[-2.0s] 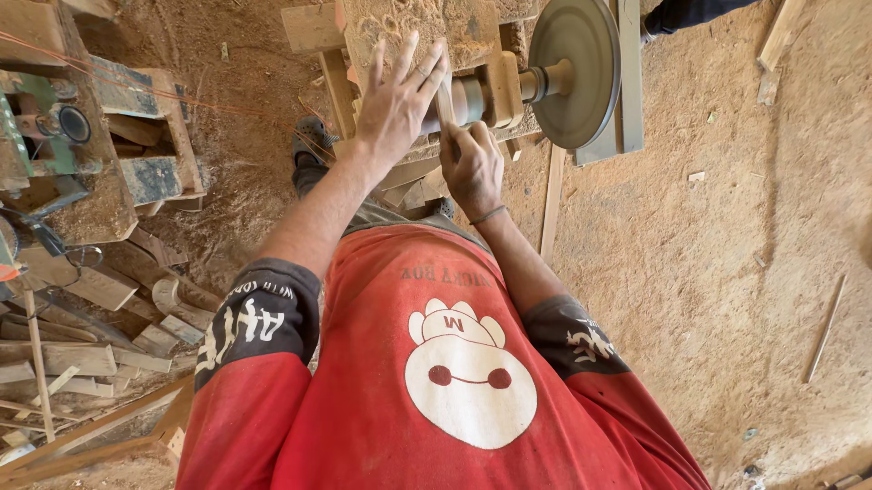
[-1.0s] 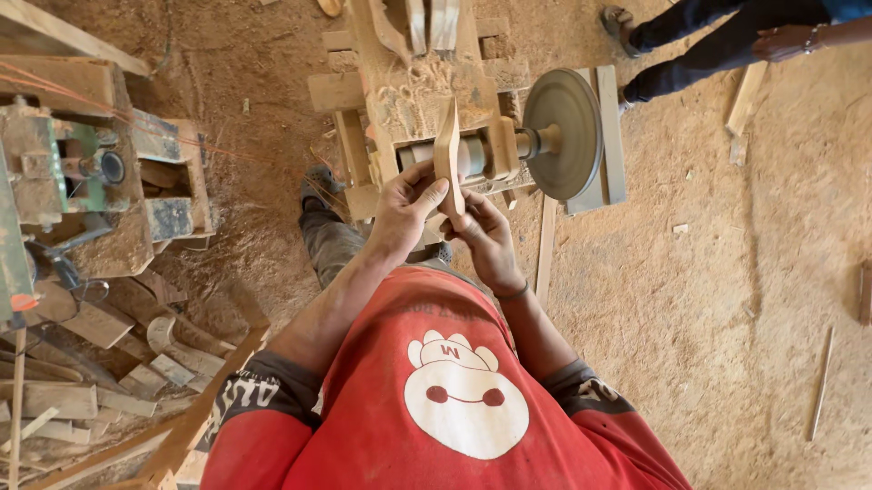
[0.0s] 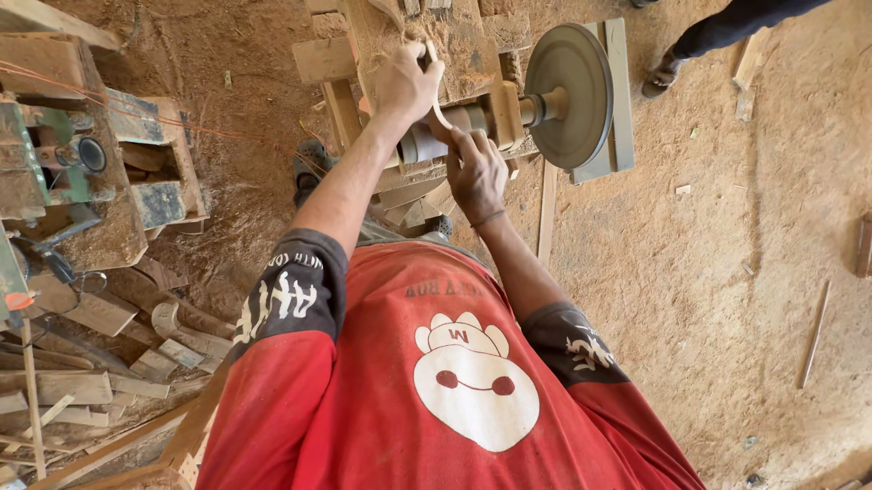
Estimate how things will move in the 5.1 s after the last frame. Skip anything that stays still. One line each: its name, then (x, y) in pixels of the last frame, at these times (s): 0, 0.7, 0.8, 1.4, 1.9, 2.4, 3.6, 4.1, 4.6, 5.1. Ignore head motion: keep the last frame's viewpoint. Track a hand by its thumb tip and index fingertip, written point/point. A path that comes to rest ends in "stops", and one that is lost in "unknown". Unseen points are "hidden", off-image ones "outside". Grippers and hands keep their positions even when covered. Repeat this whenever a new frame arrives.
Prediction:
curved wooden piece: (437, 109) (445, 65) (445, 63) (441, 71) (442, 95) (446, 125) (462, 159) (471, 126) (463, 141) (438, 80)
left hand: (441, 57)/(436, 61) outside outside (453, 12)/(443, 14) (453, 39)/(447, 43) (462, 97)/(438, 58) (474, 164)/(449, 128) (485, 162)/(472, 120) (458, 156)/(452, 126) (450, 29)/(444, 24)
right hand: (451, 148)/(454, 131) (454, 96)/(452, 87) (453, 93)/(451, 85) (452, 107)/(452, 97) (445, 137)/(452, 114) (456, 165)/(460, 151) (489, 204)/(490, 186) (484, 182)/(475, 169) (478, 183)/(463, 166) (449, 117)/(453, 100)

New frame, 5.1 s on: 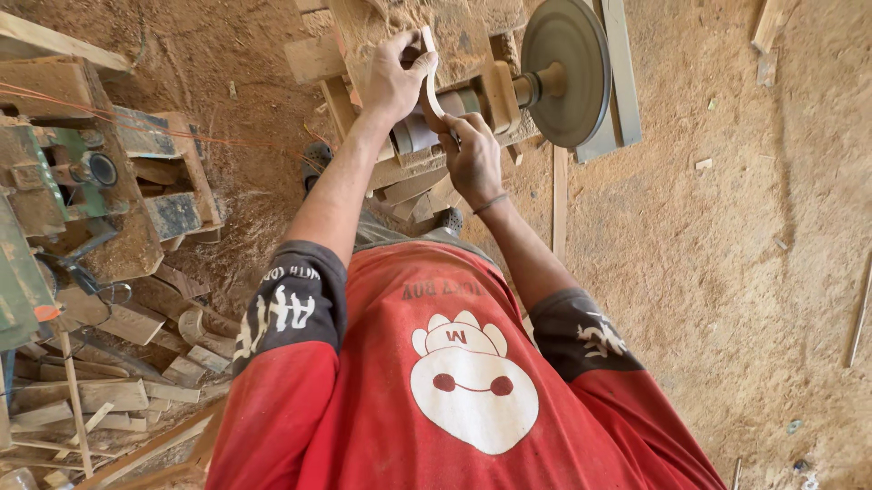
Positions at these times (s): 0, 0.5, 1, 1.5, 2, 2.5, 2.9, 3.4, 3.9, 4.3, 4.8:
curved wooden piece: (429, 95) (432, 92) (429, 136) (431, 173) (427, 186) (430, 176) (437, 169) (415, 188) (415, 205) (403, 189) (397, 166)
left hand: (438, 43)/(433, 37) (438, 49)/(434, 49) (434, 108)/(409, 72) (431, 146)/(401, 106) (429, 161)/(393, 120) (434, 192)/(429, 173) (444, 208)/(433, 179) (408, 217)/(406, 181) (405, 207)/(418, 187) (362, 168)/(369, 161) (370, 168)/(382, 146)
right hand: (443, 132)/(446, 114) (440, 134)/(444, 120) (438, 174)/(442, 159) (441, 208)/(444, 193) (439, 218)/(442, 206) (453, 223)/(441, 209) (446, 221)/(434, 215) (435, 228)/(420, 217) (445, 196)/(448, 173) (408, 208)/(416, 196) (398, 186)/(410, 186)

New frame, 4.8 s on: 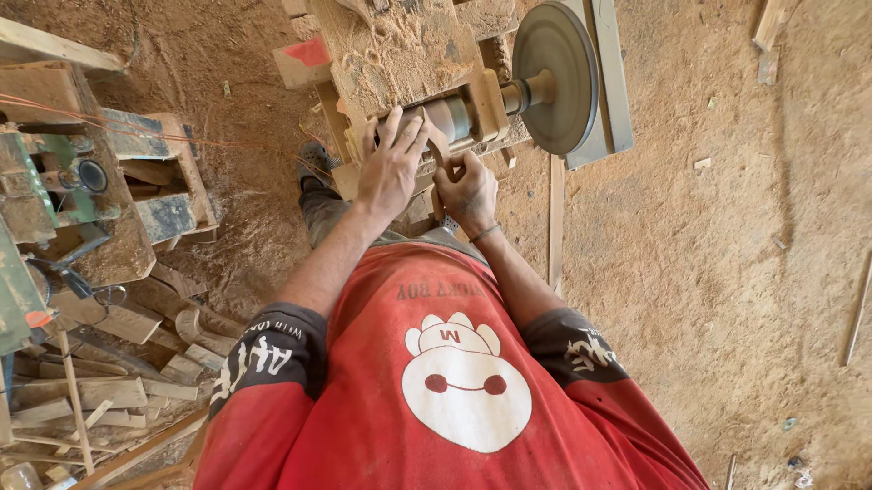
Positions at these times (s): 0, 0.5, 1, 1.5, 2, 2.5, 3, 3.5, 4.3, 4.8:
curved wooden piece: (439, 147) (442, 171) (440, 158) (443, 165) (453, 116) (454, 135) (458, 150) (455, 146) (458, 70) (467, 43)
left hand: (410, 149)/(424, 125) (415, 179)/(431, 150) (429, 143)/(437, 132) (413, 139)/(411, 111) (406, 104)/(437, 79) (425, 118)/(452, 97) (422, 137)/(455, 113) (426, 134)/(455, 109) (432, 64)/(463, 24) (431, 74)/(453, 31)
right hand: (439, 168)/(451, 168) (444, 189)/(455, 189) (449, 196)/(459, 173) (456, 194)/(457, 182) (461, 146)/(465, 143) (468, 166)/(469, 158) (473, 182)/(475, 171) (465, 174)/(469, 163) (461, 106)/(464, 94) (466, 90)/(473, 68)

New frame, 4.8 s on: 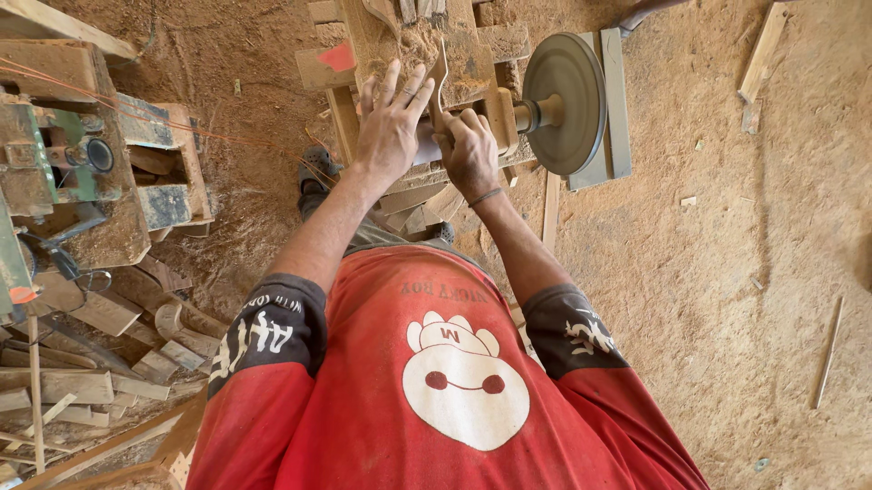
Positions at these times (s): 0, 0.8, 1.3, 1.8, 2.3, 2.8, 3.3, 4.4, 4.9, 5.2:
curved wooden piece: (439, 93) (448, 171) (492, 140) (482, 158) (450, 124) (446, 114) (445, 149) (435, 203) (451, 187) (447, 185)
left hand: (406, 116)/(427, 81) (419, 160)/(452, 139) (480, 178)/(475, 144) (468, 178)/(463, 152) (427, 123)/(444, 93) (418, 105)/(444, 74) (420, 138)/(442, 117) (415, 197)/(434, 166) (427, 197)/(423, 171) (438, 206)/(426, 177)
right hand: (436, 135)/(443, 116) (451, 193)/(455, 185) (463, 185)/(471, 166) (492, 160)/(508, 143) (442, 157)/(461, 137) (436, 150)/(454, 126) (436, 181)/(453, 161) (435, 226)/(445, 203) (464, 219)/(440, 212) (457, 217)/(436, 218)

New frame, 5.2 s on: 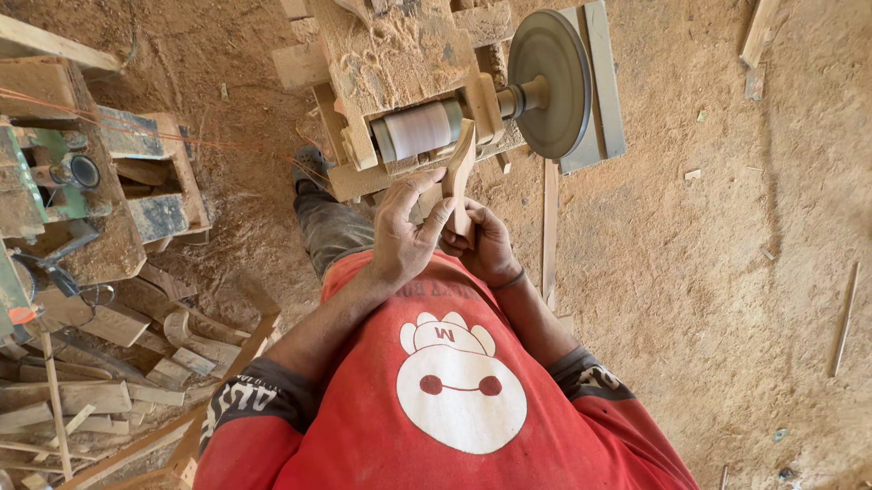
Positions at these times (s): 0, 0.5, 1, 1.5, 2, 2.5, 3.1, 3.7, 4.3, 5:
curved wooden piece: (459, 177) (439, 178) (416, 175) (410, 123) (415, 111) (425, 121) (422, 147) (388, 127) (375, 95) (377, 118)
left hand: (452, 200)/(438, 171) (431, 199)/(422, 165) (407, 160)/(406, 142) (392, 100)/(389, 81) (401, 77)/(396, 75) (420, 93)/(413, 85) (415, 121)/(412, 112) (383, 81)/(390, 78) (377, 44)/(372, 19) (381, 70)/(371, 48)
right hand: (470, 209)/(449, 211) (454, 213)/(430, 206) (417, 211)/(423, 200) (422, 159)/(430, 146) (425, 145)/(436, 133) (429, 156)/(439, 147) (421, 178)/(433, 169) (418, 177)/(417, 169) (401, 138)/(406, 136) (394, 154)/(399, 152)

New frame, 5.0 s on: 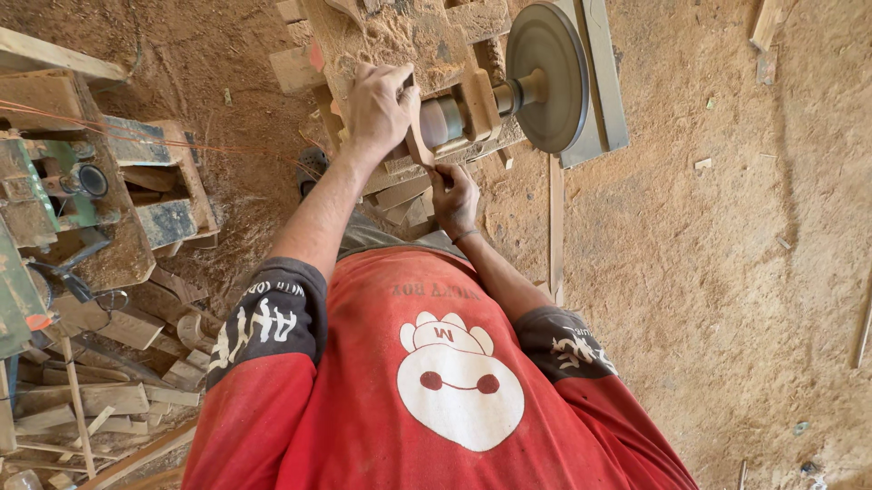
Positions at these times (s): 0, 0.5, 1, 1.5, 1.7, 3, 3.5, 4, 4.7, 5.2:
curved wooden piece: (414, 131) (416, 138) (418, 174) (416, 175) (413, 171) (476, 133) (443, 132) (432, 98) (426, 130) (393, 129)
curved wooden piece: hidden hidden outside outside outside outside outside (364, 88) (389, 71) (350, 144)
left hand: (420, 85)/(411, 63) (418, 109)/(410, 84) (398, 155)/(383, 116) (392, 178)/(343, 113) (392, 178)/(367, 125) (432, 66)/(417, 72) (419, 80)/(394, 69) (390, 96)/(376, 98) (414, 66)/(411, 61) (387, 143)/(362, 129)
right hand: (430, 166)/(434, 163) (433, 169)/(438, 166) (469, 193)/(472, 189) (472, 214)/(480, 220) (469, 220)/(476, 230) (472, 168)/(487, 155) (435, 153)/(453, 148) (427, 121)/(445, 107) (414, 145)/(430, 140) (409, 179)/(431, 161)

